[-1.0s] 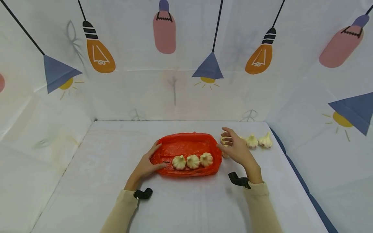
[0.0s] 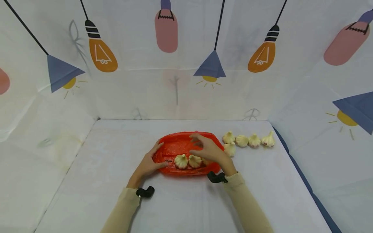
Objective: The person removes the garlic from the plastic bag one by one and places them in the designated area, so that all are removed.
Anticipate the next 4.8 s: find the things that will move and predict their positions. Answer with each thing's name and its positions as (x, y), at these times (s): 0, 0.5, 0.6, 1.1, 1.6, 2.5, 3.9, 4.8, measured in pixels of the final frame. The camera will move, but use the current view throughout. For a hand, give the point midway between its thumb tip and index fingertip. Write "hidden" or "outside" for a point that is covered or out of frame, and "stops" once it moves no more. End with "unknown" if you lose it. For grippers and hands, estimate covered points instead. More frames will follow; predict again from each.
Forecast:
white garlic bulb: (181, 161) (181, 161) (181, 161) (177, 161) (174, 161) (173, 161) (176, 155) (179, 150)
right hand: (189, 146) (184, 155) (183, 157) (176, 159) (173, 162) (175, 162) (179, 156) (182, 152)

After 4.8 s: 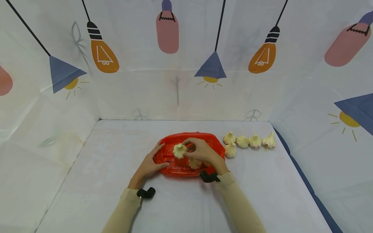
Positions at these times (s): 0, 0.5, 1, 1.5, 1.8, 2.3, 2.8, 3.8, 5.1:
white garlic bulb: (180, 151) (185, 148) (190, 144) (199, 142) (205, 141) (217, 140) (226, 140) (241, 146) (244, 152)
right hand: (182, 152) (188, 149) (194, 147) (203, 145) (210, 143) (223, 143) (231, 143) (246, 150) (250, 155)

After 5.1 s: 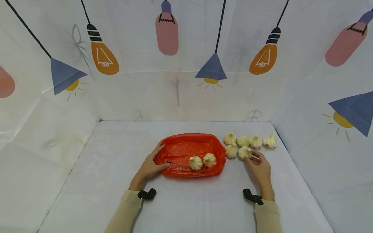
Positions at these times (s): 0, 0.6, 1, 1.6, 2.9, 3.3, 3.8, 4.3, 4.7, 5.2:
right hand: (250, 156) (249, 156) (249, 156) (250, 155) (236, 139) (220, 138) (203, 144) (197, 150) (195, 156) (194, 164)

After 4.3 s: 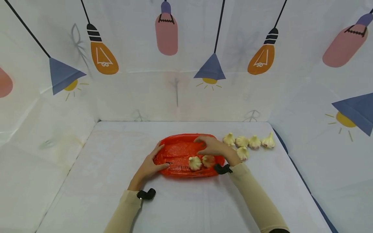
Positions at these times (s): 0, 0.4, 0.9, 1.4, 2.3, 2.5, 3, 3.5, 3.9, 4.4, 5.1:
white garlic bulb: (195, 163) (195, 163) (194, 164) (191, 163) (189, 162) (189, 159) (190, 152) (195, 145) (206, 140) (218, 138) (233, 141)
right hand: (196, 150) (194, 156) (194, 164) (192, 165) (190, 163) (190, 161) (191, 154) (197, 147) (209, 141) (222, 140) (238, 144)

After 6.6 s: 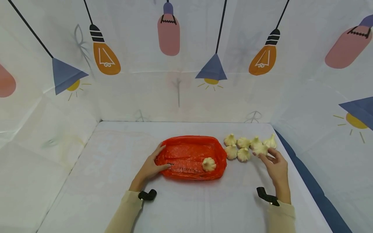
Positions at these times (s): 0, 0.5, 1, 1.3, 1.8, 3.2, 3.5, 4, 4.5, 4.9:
right hand: (267, 152) (266, 155) (266, 157) (264, 157) (264, 157) (245, 159) (236, 155) (221, 148) (210, 153) (209, 161)

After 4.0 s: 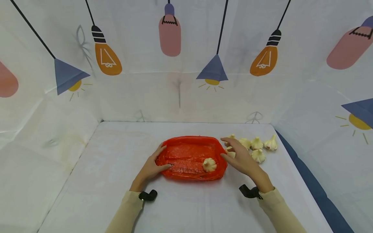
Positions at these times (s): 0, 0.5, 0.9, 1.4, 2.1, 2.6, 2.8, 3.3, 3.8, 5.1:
white garlic bulb: (209, 165) (209, 165) (209, 165) (209, 165) (196, 162) (189, 162) (188, 162) (187, 158) (190, 156) (227, 151)
right hand: (222, 149) (210, 154) (210, 161) (210, 164) (196, 163) (188, 164) (189, 165) (188, 160) (192, 158) (231, 153)

